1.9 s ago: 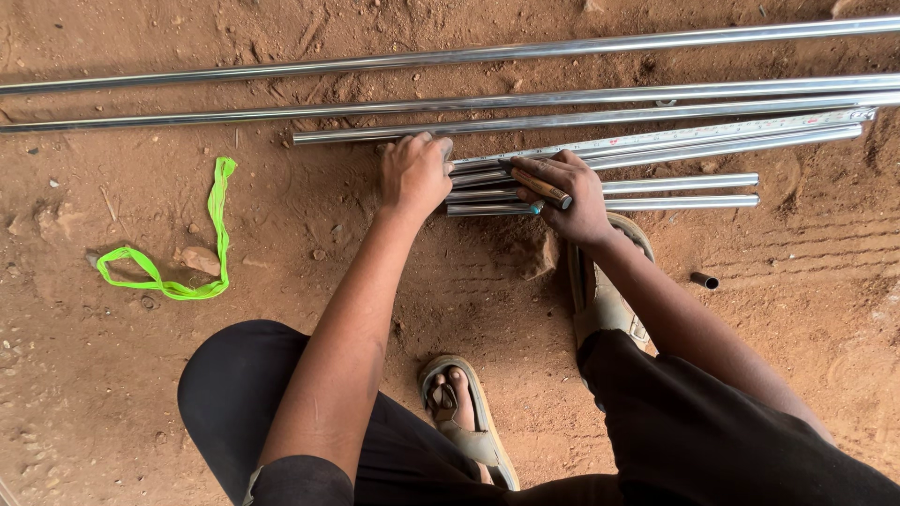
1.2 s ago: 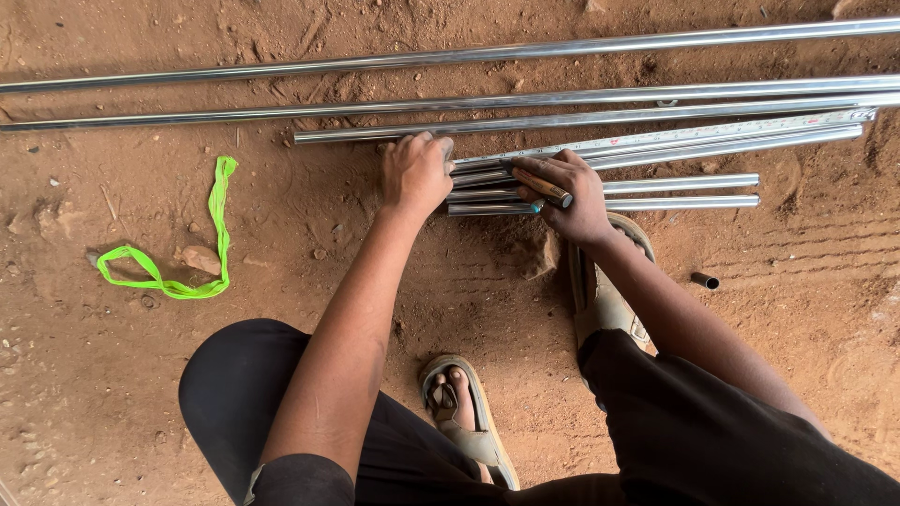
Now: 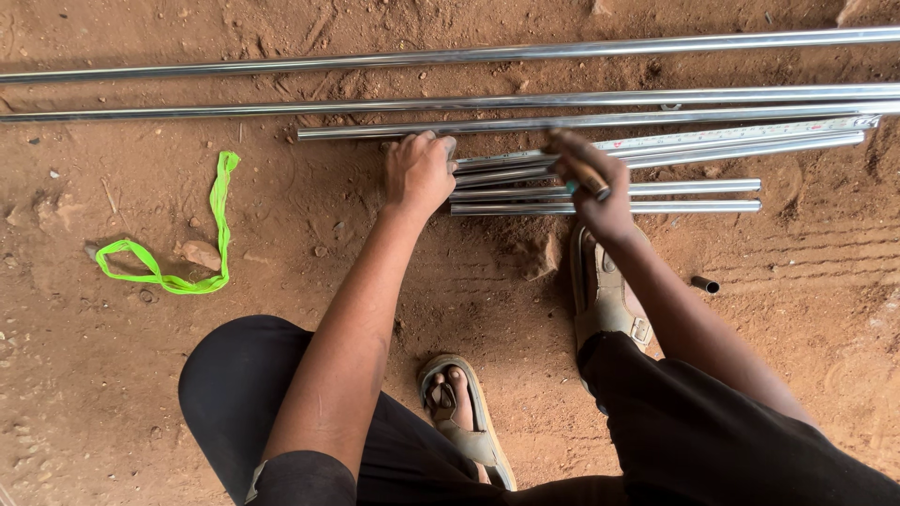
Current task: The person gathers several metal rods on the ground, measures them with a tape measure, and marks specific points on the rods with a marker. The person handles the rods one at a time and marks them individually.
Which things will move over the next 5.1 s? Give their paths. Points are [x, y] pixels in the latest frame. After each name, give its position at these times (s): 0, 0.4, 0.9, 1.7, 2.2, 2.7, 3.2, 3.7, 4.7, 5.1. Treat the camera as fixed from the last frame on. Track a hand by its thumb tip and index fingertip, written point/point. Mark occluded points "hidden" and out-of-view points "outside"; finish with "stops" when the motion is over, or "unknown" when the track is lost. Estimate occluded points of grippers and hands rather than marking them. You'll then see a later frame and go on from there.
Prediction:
blue tape measure: [442, 157] [439, 158] [433, 170] [402, 169] [374, 175] [376, 173] [375, 174] [375, 174] [371, 183] [367, 190]
orange and black marker: [579, 167] [581, 149] [576, 162] [581, 159] [585, 158] [588, 161] [540, 213] [539, 208] [639, 207] [754, 210]
left hand: [452, 164]/[451, 148] [451, 164]/[447, 151] [451, 174]/[445, 168] [421, 181]/[408, 180] [395, 180]/[380, 181] [397, 183]/[382, 184] [394, 181]/[383, 183] [395, 182]/[382, 183] [403, 176]/[384, 167] [394, 179]/[386, 179]
right hand: [564, 162]/[548, 140] [577, 139]/[556, 115] [576, 152]/[561, 135] [577, 148]/[565, 136] [579, 155]/[567, 137] [577, 155]/[567, 141] [528, 221]/[516, 186] [528, 216]/[515, 175] [629, 211]/[622, 185] [723, 200]/[739, 184]

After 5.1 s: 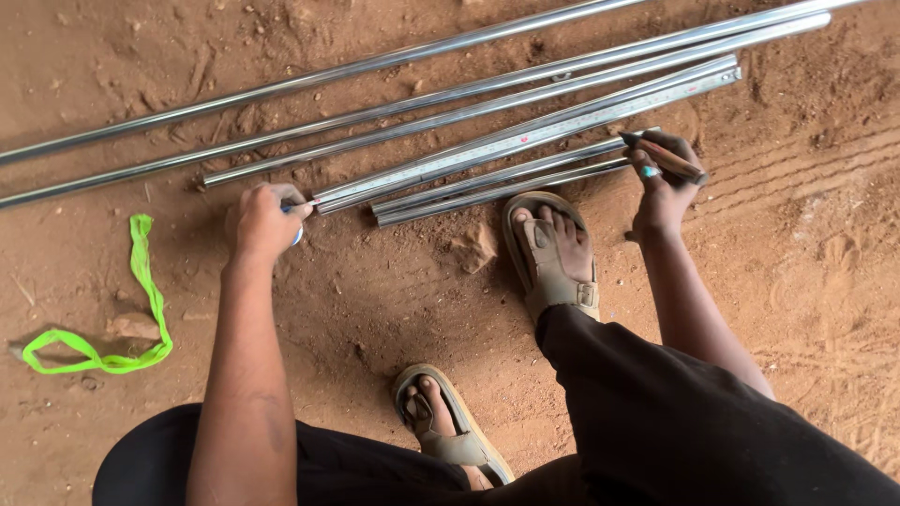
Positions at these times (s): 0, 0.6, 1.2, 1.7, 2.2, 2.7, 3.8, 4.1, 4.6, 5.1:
blue tape measure: [290, 219] [292, 219] [295, 218] [292, 219] [289, 217] [284, 212] [290, 231] [250, 207] [266, 222] [281, 236]
orange and black marker: [665, 157] [674, 147] [672, 145] [669, 144] [670, 146] [668, 143] [704, 162] [702, 159] [713, 165] [709, 165]
left hand: [316, 202]/[308, 204] [314, 204]/[312, 207] [316, 202]/[314, 206] [315, 205]/[313, 206] [312, 202]/[310, 201] [304, 202]/[305, 206] [332, 197]/[328, 214] [288, 188]/[271, 189] [308, 216]/[301, 184] [367, 217]/[346, 194]
right hand: [635, 154]/[646, 136] [649, 136]/[661, 114] [646, 137]/[659, 114] [645, 136]/[659, 114] [643, 135]/[656, 115] [643, 139]/[656, 118] [683, 152]/[696, 133] [680, 152]/[690, 129] [689, 168]/[695, 138] [685, 162]/[693, 137]

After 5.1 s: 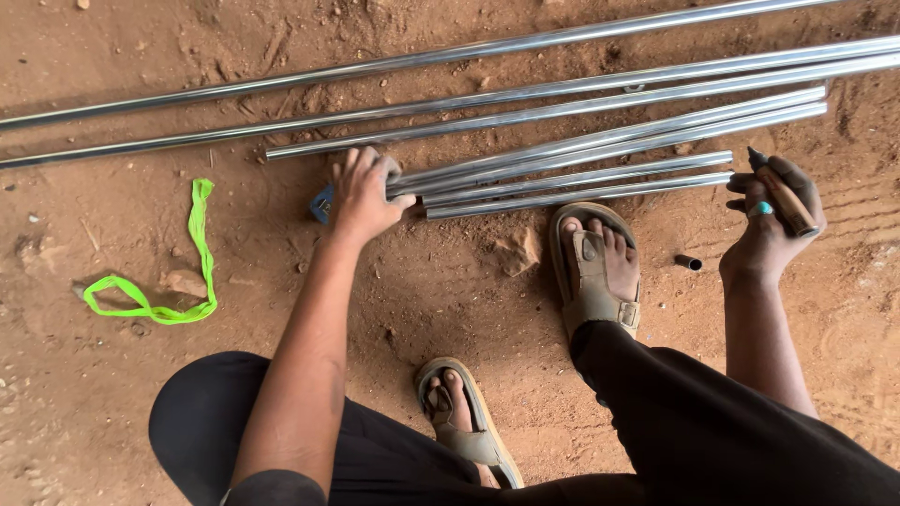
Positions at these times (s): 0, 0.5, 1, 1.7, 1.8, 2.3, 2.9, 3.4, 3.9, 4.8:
orange and black marker: [782, 193] [811, 213] [787, 269] [662, 159] [674, 165] [675, 168] [705, 170] [751, 138] [675, 167] [660, 156]
medium-length shiny metal rod: [605, 139] [599, 138] [597, 138] [511, 164] [508, 160] [511, 167] [507, 138] [522, 123] [498, 134] [521, 156]
left hand: [413, 202]/[396, 177] [408, 186]/[394, 171] [394, 190]/[385, 176] [318, 236]/[292, 192] [323, 244]/[299, 189] [337, 251]/[315, 192] [306, 205]/[288, 157] [299, 148]/[295, 127] [318, 196]/[302, 145] [349, 228]/[329, 181]
right hand: [756, 186]/[769, 161] [787, 200]/[800, 180] [756, 256]/[764, 244] [607, 179]/[612, 147] [613, 181]/[615, 148] [605, 184]/[601, 158] [647, 185]/[640, 157] [745, 153]/[739, 143] [625, 193]/[611, 152] [588, 176]/[586, 146]

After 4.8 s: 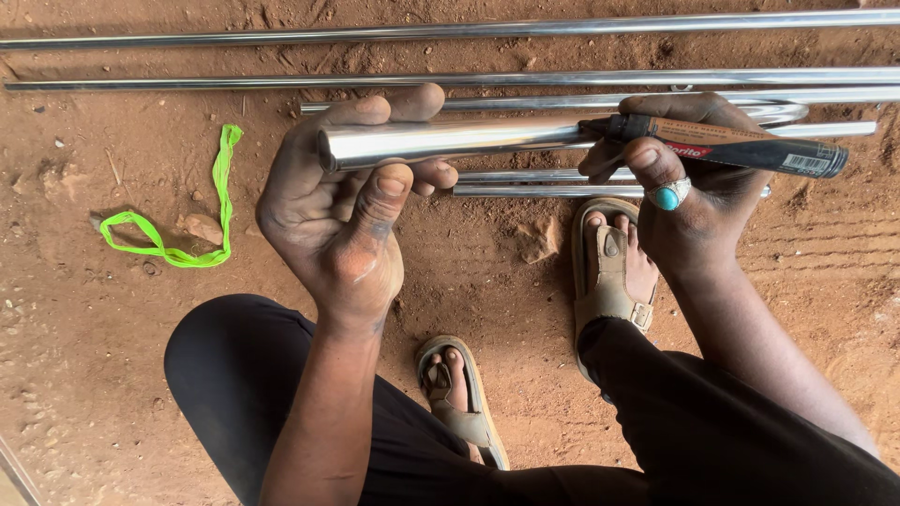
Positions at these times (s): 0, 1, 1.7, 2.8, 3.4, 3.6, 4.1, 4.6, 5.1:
orange and black marker: [714, 143] [728, 143] [729, 127] [726, 123] [738, 114] [734, 121] [746, 125] [740, 125] [742, 113]
medium-length shiny metal rod: [562, 134] [571, 130] [575, 126] [573, 128] [576, 123] stops
left hand: [396, 170]/[381, 120] [398, 168]/[381, 115] [399, 166]/[374, 107] [396, 170]/[371, 102] [393, 163]/[376, 97] [398, 166]/[376, 107] [397, 168]/[363, 107] [392, 161]/[363, 117] [391, 164]/[359, 84]
right hand: [637, 156]/[636, 127] [643, 154]/[639, 129] [643, 135]/[647, 103] [636, 137]/[638, 102] [647, 129]/[646, 98] [635, 135]/[637, 102] [649, 138]/[648, 112] [638, 133]/[640, 107] [640, 130]/[643, 102]

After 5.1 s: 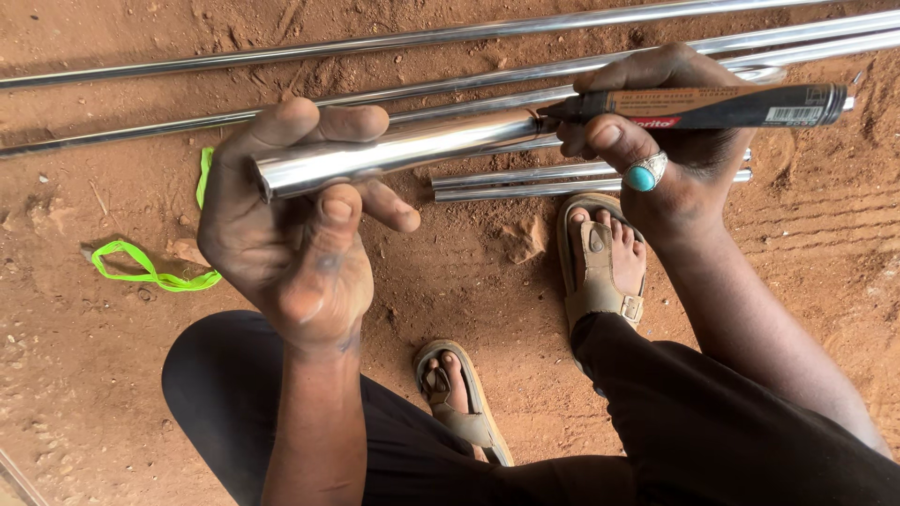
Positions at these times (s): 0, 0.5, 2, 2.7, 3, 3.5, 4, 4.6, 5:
orange and black marker: [695, 108] [706, 116] [604, 105] [592, 98] [592, 107] [566, 104] stops
medium-length shiny metal rod: [522, 126] [519, 124] [393, 157] [371, 162] [370, 163] [368, 164] [367, 161] stops
left hand: [341, 189]/[300, 113] [330, 178]/[305, 147] [26, 232]/[58, 238] [45, 256]/[45, 258] [30, 245]/[27, 246] [31, 272]/[43, 293] [44, 262]/[36, 262] [45, 255]/[33, 250] [39, 244]/[33, 237]
right hand: [594, 132]/[598, 102] [616, 137]/[629, 113] [566, 119]/[564, 103] [563, 110]/[559, 93] [561, 116]/[561, 102] [537, 117]/[538, 112] [537, 120]/[544, 111] [537, 117]/[538, 105] [541, 117]/[567, 89]

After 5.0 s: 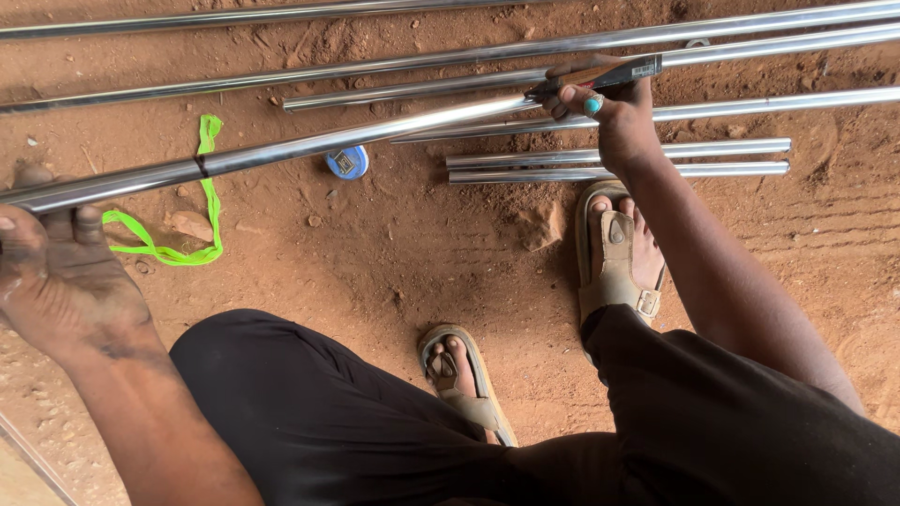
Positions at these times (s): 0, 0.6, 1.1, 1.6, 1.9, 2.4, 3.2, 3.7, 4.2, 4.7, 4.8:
left hand: [27, 216]/[20, 207] [25, 218]/outside [31, 209]/[7, 192] [14, 208]/[15, 205] [13, 217]/outside [10, 207]/[0, 182] outside/[11, 216] [32, 209]/[22, 204] [4, 196]/[28, 203] [37, 208]/[36, 207] [37, 212]/[42, 216]
right hand: [567, 93]/[596, 62] [566, 85]/[567, 71] [561, 93]/[561, 72] [567, 97]/[567, 84] [563, 94]/[561, 74] [569, 100]/[558, 82] [567, 102]/[559, 84] [568, 102]/[558, 84] [576, 102]/[569, 86] [568, 102]/[561, 82] [570, 104]/[562, 82]

